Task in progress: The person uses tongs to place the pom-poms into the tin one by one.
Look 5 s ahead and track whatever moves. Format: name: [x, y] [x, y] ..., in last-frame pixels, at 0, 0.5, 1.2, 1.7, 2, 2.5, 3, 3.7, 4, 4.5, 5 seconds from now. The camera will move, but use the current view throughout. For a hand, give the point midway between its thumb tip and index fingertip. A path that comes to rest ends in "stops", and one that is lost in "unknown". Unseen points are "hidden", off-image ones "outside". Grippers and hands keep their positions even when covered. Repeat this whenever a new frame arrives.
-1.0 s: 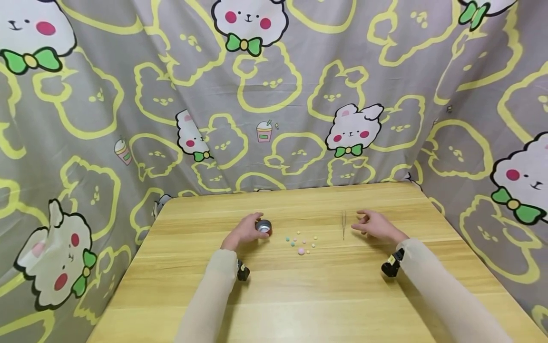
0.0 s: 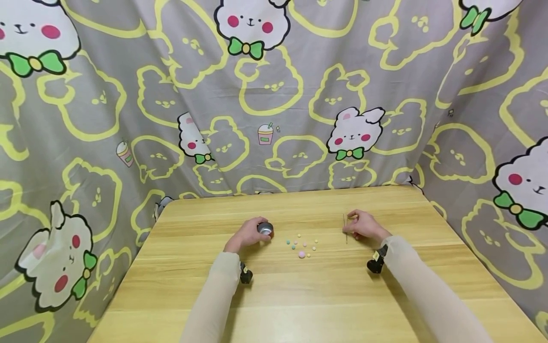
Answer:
metal tweezers: [346, 229] [349, 230] [349, 231] [346, 232] [343, 231] [339, 231] [335, 232] [330, 236] [330, 235] [333, 238] [332, 239]
right hand: [347, 225] [349, 225] [348, 228] [345, 228] [342, 229] [337, 232] [331, 235] [328, 239] [326, 238] [330, 242] [330, 242]

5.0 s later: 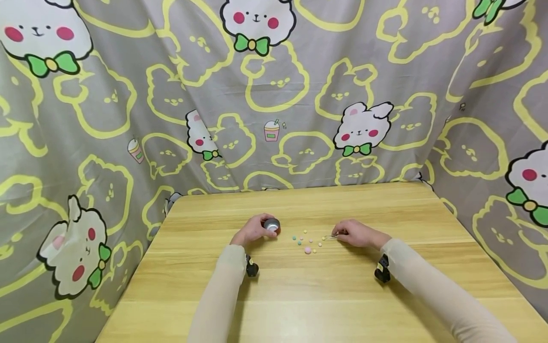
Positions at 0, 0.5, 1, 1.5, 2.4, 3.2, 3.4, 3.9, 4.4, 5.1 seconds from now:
metal tweezers: [338, 235] [339, 234] [332, 227] [321, 221] [296, 216] [285, 217] [284, 217] [288, 218] [304, 215] [319, 223]
small yellow pom-pom: [324, 238] [323, 236] [317, 229] [306, 222] [282, 218] [270, 221] [270, 223] hidden hidden hidden
right hand: [336, 239] [336, 237] [330, 229] [319, 223] [293, 218] [283, 220] [282, 221] [285, 222] [300, 218] [315, 227]

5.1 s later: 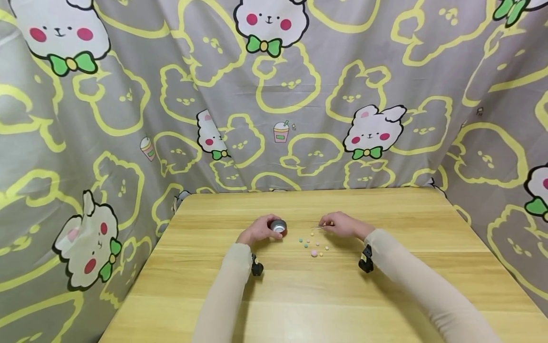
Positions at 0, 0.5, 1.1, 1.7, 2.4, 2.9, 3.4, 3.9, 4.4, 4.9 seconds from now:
metal tweezers: [326, 226] [325, 231] [326, 231] [327, 231] [326, 227] [316, 220] [305, 217] [296, 220] stops
small yellow pom-pom: [313, 233] [313, 233] [313, 233] [313, 233] [312, 230] [302, 222] [291, 219] [282, 223] [279, 224] hidden
right hand: [322, 230] [321, 233] [322, 233] [324, 234] [323, 230] [313, 222] [301, 220] [293, 223] [290, 224] [288, 224]

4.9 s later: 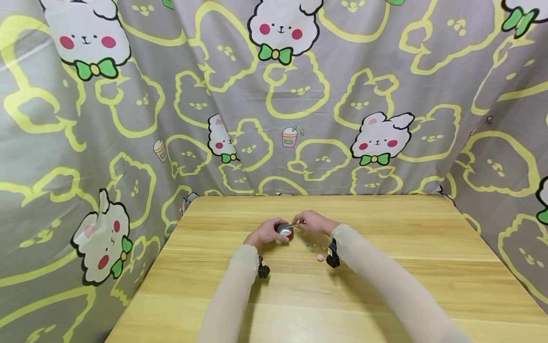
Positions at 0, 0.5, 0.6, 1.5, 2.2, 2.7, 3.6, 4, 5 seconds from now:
metal tweezers: [299, 224] [300, 224] [301, 224] [319, 226] [336, 233] [345, 241] stops
right hand: [295, 227] [297, 227] [297, 227] [316, 229] [334, 236] [342, 245] [344, 252] [346, 252] [344, 247]

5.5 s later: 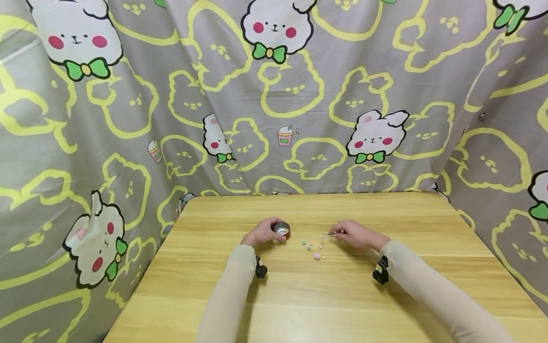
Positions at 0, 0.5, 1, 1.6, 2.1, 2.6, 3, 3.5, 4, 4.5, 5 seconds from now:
metal tweezers: [336, 234] [322, 227] [309, 224] [299, 223] [296, 223] [298, 222] [304, 222] [319, 225] [326, 233] [332, 239] [332, 242]
small white pom-pom: [321, 236] [309, 229] [295, 226] [286, 225] [283, 228] hidden hidden hidden hidden hidden hidden
right hand: [333, 236] [320, 230] [305, 227] [296, 226] [293, 226] [295, 225] [302, 225] [315, 229] [323, 237] [329, 243] [330, 246]

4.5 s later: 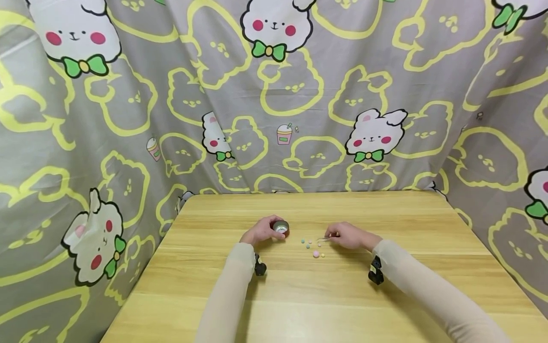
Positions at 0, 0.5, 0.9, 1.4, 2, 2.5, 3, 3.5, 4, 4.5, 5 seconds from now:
metal tweezers: [330, 237] [330, 240] [332, 240] [334, 241] [334, 239] [328, 230] [315, 224] [305, 221] [299, 221] stops
small pink pom-pom: [319, 246] [319, 246] [319, 246] [321, 245] [321, 243] [315, 233] [302, 226] [291, 223] [286, 223] [284, 224] hidden
right hand: [328, 241] [328, 244] [329, 245] [332, 245] [332, 243] [326, 234] [313, 227] [303, 223] [297, 224] stops

